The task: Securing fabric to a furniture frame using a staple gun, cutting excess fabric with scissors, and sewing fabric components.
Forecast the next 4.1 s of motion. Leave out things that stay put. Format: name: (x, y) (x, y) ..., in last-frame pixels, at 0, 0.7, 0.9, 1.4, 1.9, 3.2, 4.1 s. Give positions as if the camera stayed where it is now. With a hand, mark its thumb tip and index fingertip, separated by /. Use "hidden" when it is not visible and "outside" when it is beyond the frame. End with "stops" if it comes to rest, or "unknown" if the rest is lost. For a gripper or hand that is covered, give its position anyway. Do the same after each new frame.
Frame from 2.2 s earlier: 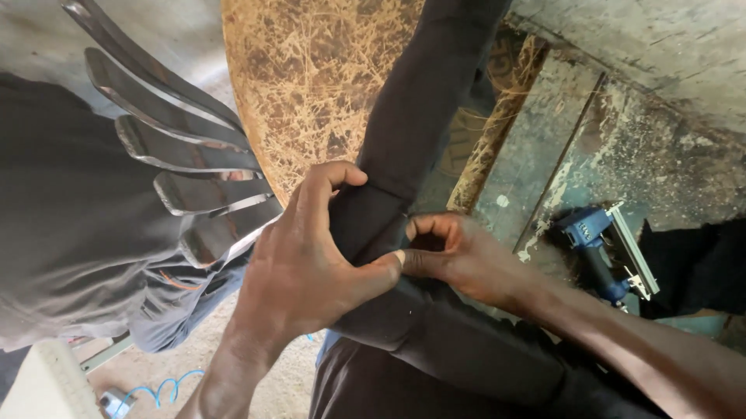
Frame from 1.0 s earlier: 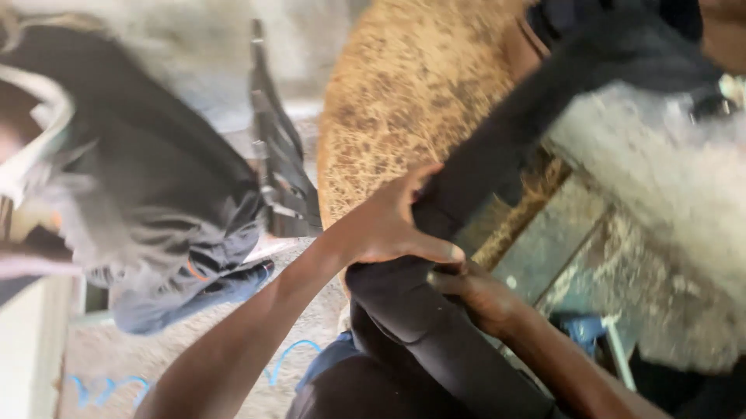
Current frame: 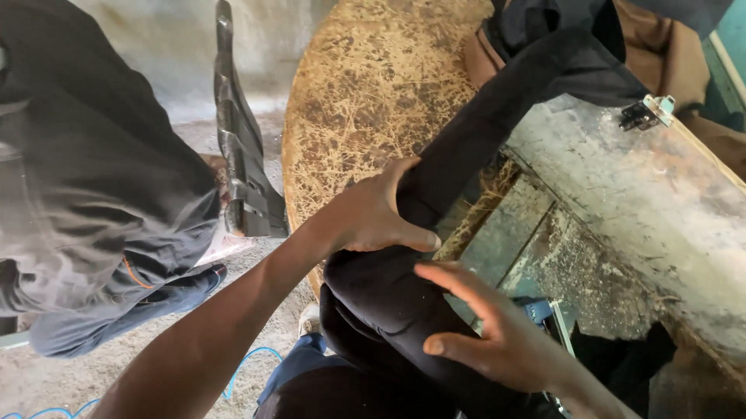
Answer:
left hand: (437, 243)/(418, 157) (429, 241)/(418, 155) (437, 230)/(415, 154) (374, 258)/(369, 210) (396, 256)/(395, 239) (398, 239)/(395, 226) (339, 262)/(346, 225)
right hand: (431, 333)/(419, 269) (415, 328)/(421, 266) (418, 329)/(425, 263) (421, 332)/(427, 268) (441, 282)/(417, 260) (427, 245)/(428, 232) (425, 233)/(435, 243)

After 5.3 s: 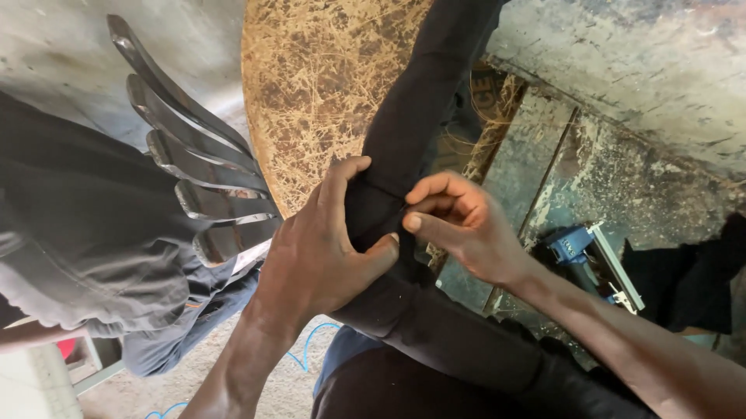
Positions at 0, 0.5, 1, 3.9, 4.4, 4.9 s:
left hand: (391, 240)/(368, 166) (401, 238)/(366, 166) (393, 239)/(366, 167) outside outside/(18, 326) outside
right hand: (411, 223)/(410, 204) (405, 237)/(406, 224) (445, 309)/(394, 267) unknown

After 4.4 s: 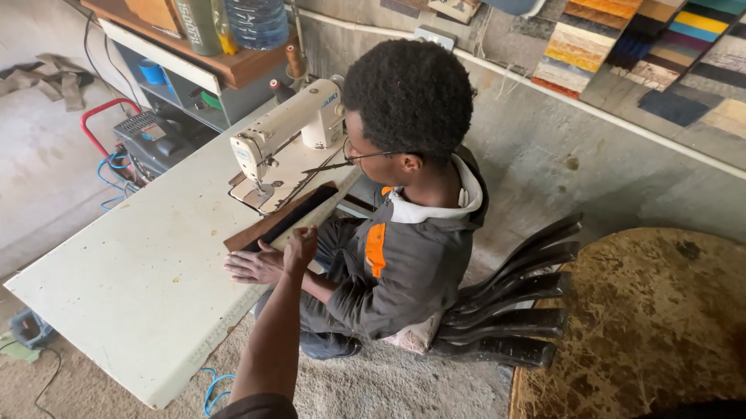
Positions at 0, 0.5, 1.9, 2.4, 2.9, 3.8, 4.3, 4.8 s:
large black-handled scissors: (331, 166) (285, 236) hidden hidden outside outside outside outside
left hand: (313, 224)/(304, 232) (272, 230)/(235, 243) unknown

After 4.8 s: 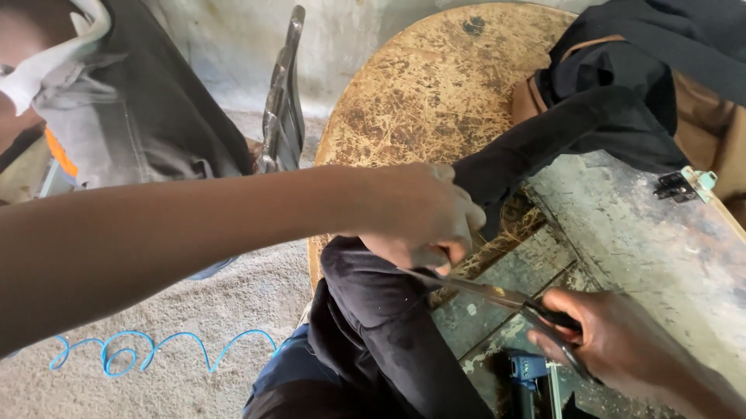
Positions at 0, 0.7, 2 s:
large black-handled scissors: (501, 296) (476, 274) (543, 329)
left hand: (442, 270)/(442, 270) (431, 242)/(440, 232) (424, 300)/(403, 209)
right hand: (528, 343)/(547, 343) (501, 326)/(527, 303) (547, 380)/(551, 356)

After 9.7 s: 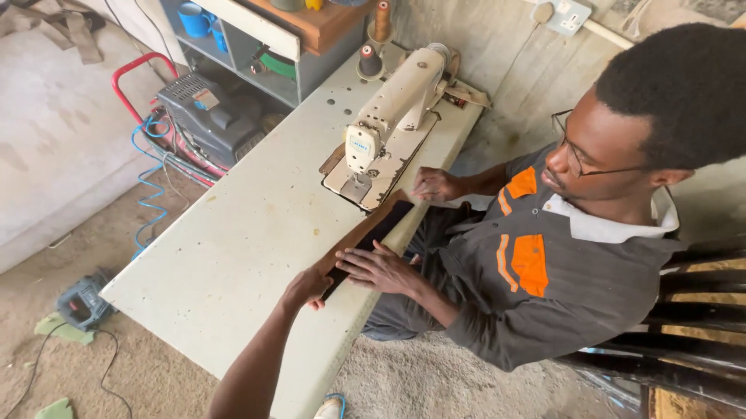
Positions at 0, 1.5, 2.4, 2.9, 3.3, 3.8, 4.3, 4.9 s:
large black-handled scissors: hidden outside (373, 375) (370, 349) (368, 347) (365, 332) (368, 328) (372, 323)
black and brown fabric strip: (361, 241) (372, 308) (364, 299) (353, 294) (351, 292) (349, 292) (351, 290) (351, 285)
left hand: (333, 281)/(326, 282) (368, 385)/(359, 403) (363, 381)/(362, 396) (362, 378)/(360, 394) (359, 375)/(357, 388) (357, 375)/(358, 389) (338, 335)/(333, 329) (359, 313)/(355, 299)

